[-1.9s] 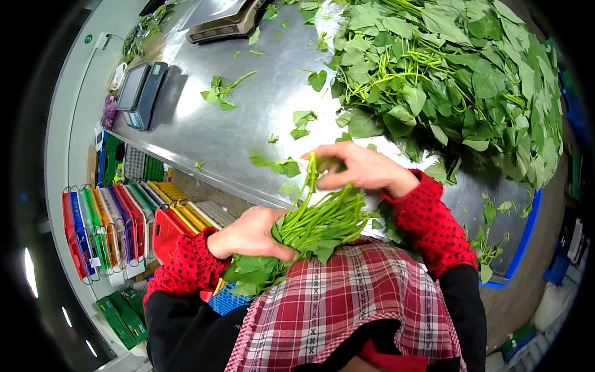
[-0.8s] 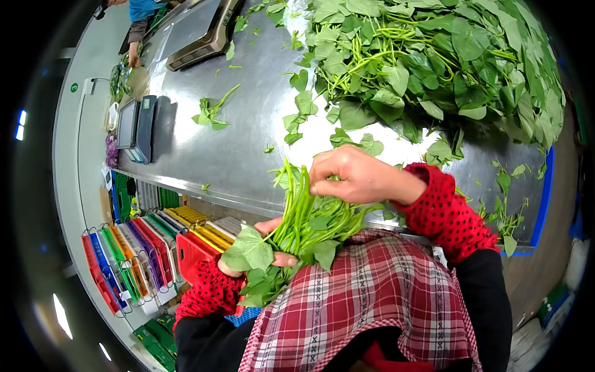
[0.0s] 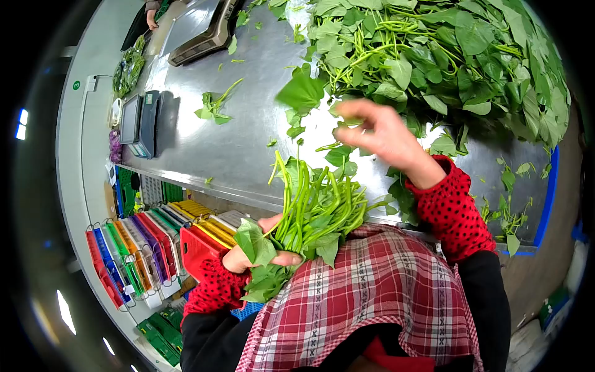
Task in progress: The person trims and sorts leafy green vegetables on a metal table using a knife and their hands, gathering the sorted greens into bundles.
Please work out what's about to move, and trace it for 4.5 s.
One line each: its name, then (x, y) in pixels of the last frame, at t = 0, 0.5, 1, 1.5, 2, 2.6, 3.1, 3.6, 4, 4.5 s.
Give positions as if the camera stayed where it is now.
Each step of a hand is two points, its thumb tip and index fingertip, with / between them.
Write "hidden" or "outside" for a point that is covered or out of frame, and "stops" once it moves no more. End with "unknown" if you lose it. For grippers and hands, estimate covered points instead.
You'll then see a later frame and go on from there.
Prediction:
bundle of leafy greens: (299, 228) (300, 228) (300, 226) (297, 226) (294, 230) (281, 239) (288, 234) stops
left hand: (299, 264)/(311, 220) (300, 261)/(313, 213) (297, 267)/(307, 224) (286, 261)/(285, 227) (291, 262)/(289, 230) (285, 268)/(275, 229) (286, 264)/(282, 228) stops
right hand: (340, 132)/(338, 115) (336, 192)/(322, 192) (337, 177)/(337, 171) (369, 117)/(361, 124) (336, 195)/(329, 184) (310, 221)/(321, 216) (325, 205)/(335, 200) (358, 128)/(355, 139) (335, 156)/(337, 161) (347, 135)/(357, 121)

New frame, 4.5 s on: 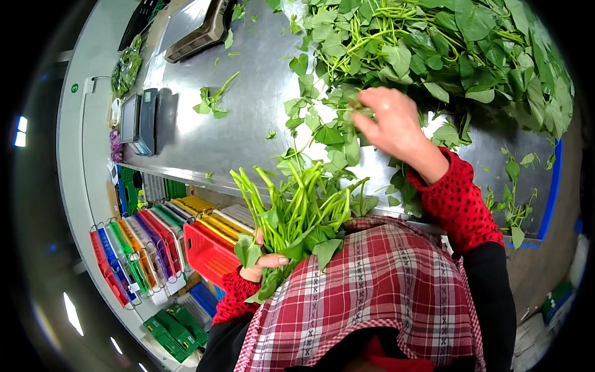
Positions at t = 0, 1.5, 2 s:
right hand: (345, 125)/(355, 110) (322, 233)/(321, 205) (340, 225)/(340, 209)

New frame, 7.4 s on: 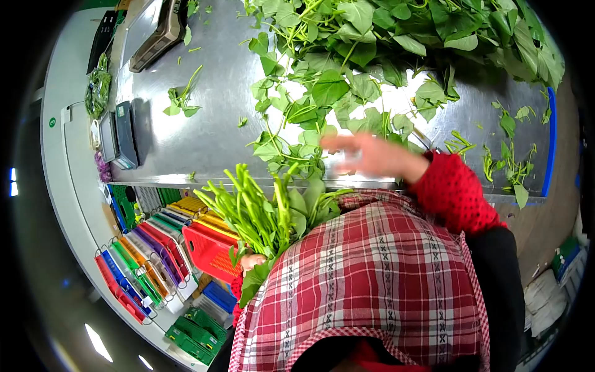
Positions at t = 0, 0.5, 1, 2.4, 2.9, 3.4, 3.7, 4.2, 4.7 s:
bundle of leafy greens: hidden hidden (262, 209) (407, 114) (103, 112) (259, 145) (269, 141) (254, 142) (239, 135)
right hand: (331, 160)/(325, 142) (326, 129)/(318, 118) (302, 228)/(272, 146) (426, 42)/outside (135, 128)/(82, 134) (311, 188)/(282, 196) (321, 166)/(318, 150) (298, 147)/(304, 136) (269, 112)/(259, 90)

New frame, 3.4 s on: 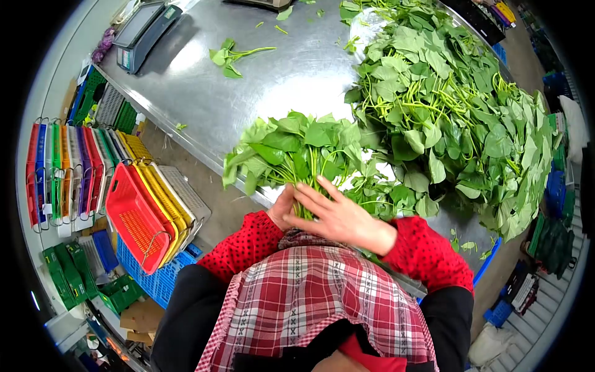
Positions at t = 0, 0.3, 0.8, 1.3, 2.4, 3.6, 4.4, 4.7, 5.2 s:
bundle of leafy greens: (293, 158) (303, 161) (298, 154) (299, 142) (287, 109) (278, 99) (234, 120) (169, 97) (197, 89)
broad-leaved sprig with thin stem: hidden hidden hidden hidden hidden hidden (293, 192) (279, 168) (279, 168)
left hand: (282, 182)/(313, 180) (323, 197)/(338, 194) (313, 198)/(331, 184) (328, 194)/(334, 179) (325, 146)/(330, 141) (319, 144)/(324, 137) (271, 128)/(279, 128) (212, 85)/(212, 78) (227, 74)/(229, 70)
right hand: (316, 221)/(290, 213) (337, 210)/(343, 197) (336, 186)/(342, 181) (353, 153)/(364, 136) (363, 138)/(368, 142) (345, 152)/(349, 152) (321, 174)/(322, 167) (288, 163)/(288, 150) (264, 54)/(258, 46)

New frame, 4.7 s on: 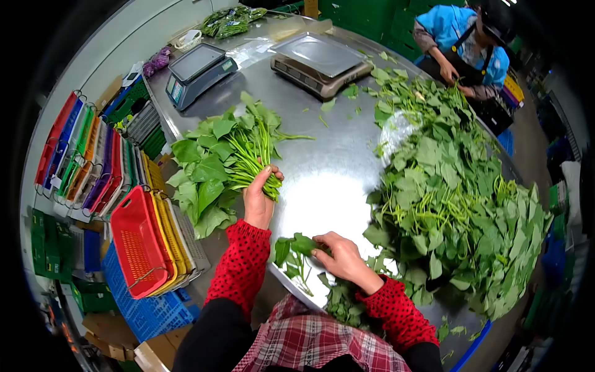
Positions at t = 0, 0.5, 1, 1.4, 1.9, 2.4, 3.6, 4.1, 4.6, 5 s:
bundle of leafy greens: (226, 163) (243, 159) (248, 156) (253, 152) (282, 151) (281, 151) (233, 83) (294, 120) stops
left hand: (267, 168)/(266, 159) (274, 155)/(275, 151) (280, 157)/(279, 153) (283, 157)/(283, 151) (296, 169)/(304, 165) (302, 171)/(304, 166) (252, 104)/(250, 97) (273, 129)/(269, 125) (314, 214)/(303, 184) (332, 248)/(325, 217)
right hand: (315, 251)/(316, 240) (305, 142)/(301, 133) (292, 129)/(290, 125) (326, 126)/(334, 127) (298, 167)/(305, 164) (315, 186)/(320, 174) (320, 181)/(322, 177) (320, 181)/(322, 177) (320, 180)/(324, 174) (349, 271)/(352, 258)

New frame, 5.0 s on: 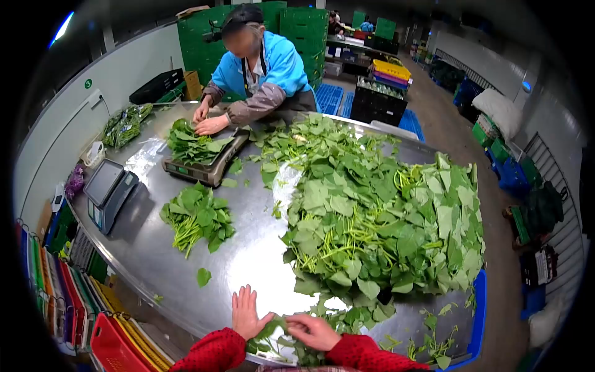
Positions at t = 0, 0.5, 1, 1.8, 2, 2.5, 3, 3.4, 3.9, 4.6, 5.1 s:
curved knife with wooden handle: hidden hidden (367, 347) (390, 351) (366, 363) (383, 343) (434, 341) (386, 344) (370, 332) (370, 312) (358, 315)
broad-leaved sprig with thin stem: (271, 335) (271, 335) (271, 335) (271, 335) (271, 335) (271, 335) (271, 335) (357, 316) (325, 351) (332, 353) (248, 313)
small heap of leaf trimmings: (339, 325) (339, 325) (339, 325) (330, 337) (339, 341) (386, 326) (425, 324) stops
left hand: (272, 314)/(252, 292) (286, 303)/(268, 285) (278, 214)/(271, 201) (288, 298)/(283, 287) (335, 317)/(332, 307) (306, 353)/(307, 318) (345, 337)/(355, 328) (349, 343)/(356, 339) (345, 332)/(346, 333) (311, 306)/(313, 296) (251, 291)/(253, 292)
right hand: (289, 330)/(287, 317) (343, 335)/(343, 328) (362, 353)/(370, 342) (383, 355)/(391, 347) (367, 351)/(362, 348) (385, 329)/(381, 320) (433, 334)/(430, 329) (376, 350)/(376, 343) (368, 342)/(373, 334) (359, 330)/(359, 333) (354, 327)/(357, 320)

